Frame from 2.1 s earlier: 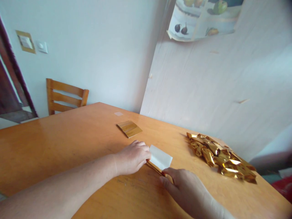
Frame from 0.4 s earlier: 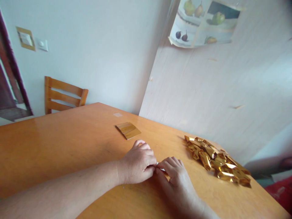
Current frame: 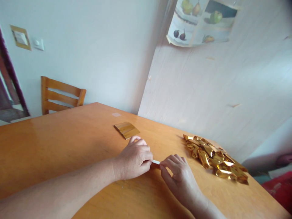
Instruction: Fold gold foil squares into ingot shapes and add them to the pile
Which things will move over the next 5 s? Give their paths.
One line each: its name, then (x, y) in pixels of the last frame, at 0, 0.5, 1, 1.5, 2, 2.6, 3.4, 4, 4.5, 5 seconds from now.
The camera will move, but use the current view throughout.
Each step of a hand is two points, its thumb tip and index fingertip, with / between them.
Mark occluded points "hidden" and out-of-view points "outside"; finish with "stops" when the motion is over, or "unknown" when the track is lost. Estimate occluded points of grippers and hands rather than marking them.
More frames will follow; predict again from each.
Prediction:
gold foil square with white backing: (155, 165) (154, 166) (154, 160) (160, 165) (154, 171) (151, 187) (150, 182) (149, 180) (150, 174) (150, 169)
left hand: (148, 160)/(146, 166) (148, 162)/(146, 167) (140, 147)/(141, 151) (157, 163)/(158, 163) (144, 162)/(151, 155) (146, 171)/(154, 169) (141, 171)/(150, 168) (141, 169)/(147, 169) (142, 170)/(146, 170) (146, 170)/(147, 169)
right hand: (163, 167)/(161, 172) (160, 168)/(158, 172) (166, 165)/(166, 172) (160, 169)/(159, 174) (168, 160)/(165, 162) (162, 168)/(158, 158) (162, 172)/(160, 174) (164, 172)/(164, 177) (158, 197)/(155, 198) (152, 195)/(148, 176)

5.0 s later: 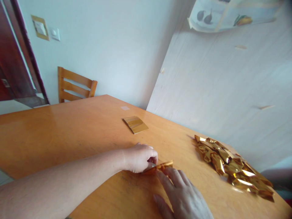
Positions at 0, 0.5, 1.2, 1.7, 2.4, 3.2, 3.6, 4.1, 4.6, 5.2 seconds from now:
gold foil square with white backing: (158, 167) (156, 167) (158, 173) (156, 172) (160, 175) (165, 175) (162, 172) (162, 171) (157, 167) (155, 167)
left hand: (153, 168)/(155, 167) (152, 168)/(155, 166) (148, 166)/(154, 167) (142, 167)/(153, 165) (155, 164)/(160, 169) (163, 203)/(160, 182) (168, 210)/(162, 177) (167, 211)/(162, 180) unknown
right hand: (159, 195)/(157, 174) (160, 192)/(157, 169) (168, 183)/(163, 188) (164, 175)/(163, 176) (165, 172)/(161, 174) (172, 168)/(168, 174) (171, 166)/(171, 176) stops

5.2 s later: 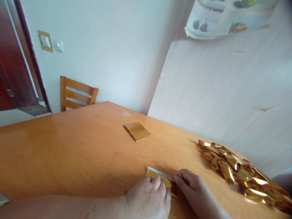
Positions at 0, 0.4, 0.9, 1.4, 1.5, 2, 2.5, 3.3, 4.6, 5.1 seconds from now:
gold foil square with white backing: (160, 177) (161, 178) (163, 179) (164, 178) (164, 178) (166, 182) (166, 182) (166, 183) (160, 182) (159, 183)
left hand: (167, 203)/(167, 191) (167, 203)/(167, 191) outside/(166, 195) outside/(168, 197) outside/(168, 195) outside/(169, 197) outside/(169, 198) unknown
right hand: (175, 175)/(178, 188) (175, 175)/(177, 187) (179, 176)/(177, 185) (179, 199)/(173, 201) (178, 201)/(173, 201) (181, 204)/(174, 202) outside/(170, 201) (179, 207)/(177, 207) (178, 217)/(168, 200) (178, 207)/(169, 206)

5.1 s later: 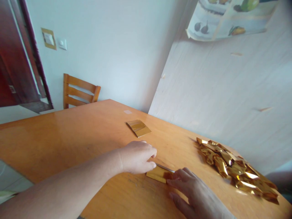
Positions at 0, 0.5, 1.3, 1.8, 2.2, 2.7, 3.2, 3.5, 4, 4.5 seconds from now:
gold foil square with white backing: (159, 173) (163, 173) (163, 164) (162, 165) (163, 164) stops
left hand: (153, 165)/(151, 163) (152, 169)/(155, 168) (155, 167)/(157, 163) (152, 168)/(155, 164) (152, 169)/(156, 170) (153, 172)/(156, 171) (151, 171)/(155, 170) (150, 170)/(155, 171) (156, 168)/(155, 169) (154, 169)/(154, 170)
right hand: (176, 193)/(167, 192) (174, 182)/(171, 182) (164, 178)/(160, 179) (165, 179)/(159, 179) (166, 180)/(163, 183) (165, 176)/(161, 178) (164, 169)/(163, 176) (163, 168)/(164, 175) stops

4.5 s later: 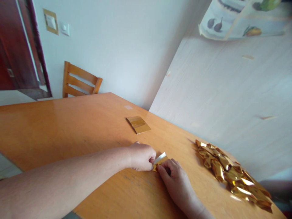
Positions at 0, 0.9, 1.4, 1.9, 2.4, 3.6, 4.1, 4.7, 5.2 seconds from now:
gold foil square with white backing: (160, 161) (162, 162) (163, 164) (164, 163) (165, 164) (163, 164) (163, 166) (167, 172) (161, 176)
left hand: (151, 168)/(151, 168) (154, 168)/(156, 168) (154, 168)/(157, 169) (154, 167)/(157, 169) (157, 170)/(156, 167) (152, 166)/(156, 167) (152, 168)/(158, 163) (155, 168)/(162, 163) (167, 171)/(163, 169)
right hand: (160, 166)/(162, 174) (161, 168)/(167, 173) (170, 171)/(172, 177) (162, 182)/(159, 185) (163, 183)/(158, 185) (174, 164)/(173, 168) (174, 162)/(175, 163) (174, 167)/(174, 170) (171, 167)/(170, 170)

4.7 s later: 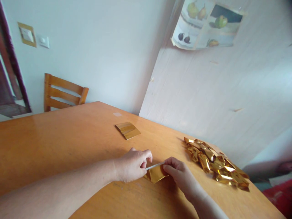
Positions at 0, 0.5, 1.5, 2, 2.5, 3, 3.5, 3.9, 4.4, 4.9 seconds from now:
gold foil square with white backing: (157, 173) (151, 178) (151, 181) (152, 179) (154, 183) (152, 182) (150, 184) stops
left hand: (145, 171)/(151, 165) (156, 172)/(153, 171) (156, 167)/(154, 169) (150, 164)/(151, 163) (148, 165)/(149, 165) (149, 164)/(150, 165) (149, 165)/(150, 165) (152, 163)/(150, 166) stops
right hand: (164, 167)/(164, 170) (159, 167)/(159, 170) (159, 166)/(162, 173) (158, 166)/(161, 173) (156, 168)/(158, 171) (158, 172)/(153, 167) (158, 175)/(150, 170) (157, 177)/(150, 172) (156, 166)/(158, 182) (152, 168)/(154, 183)

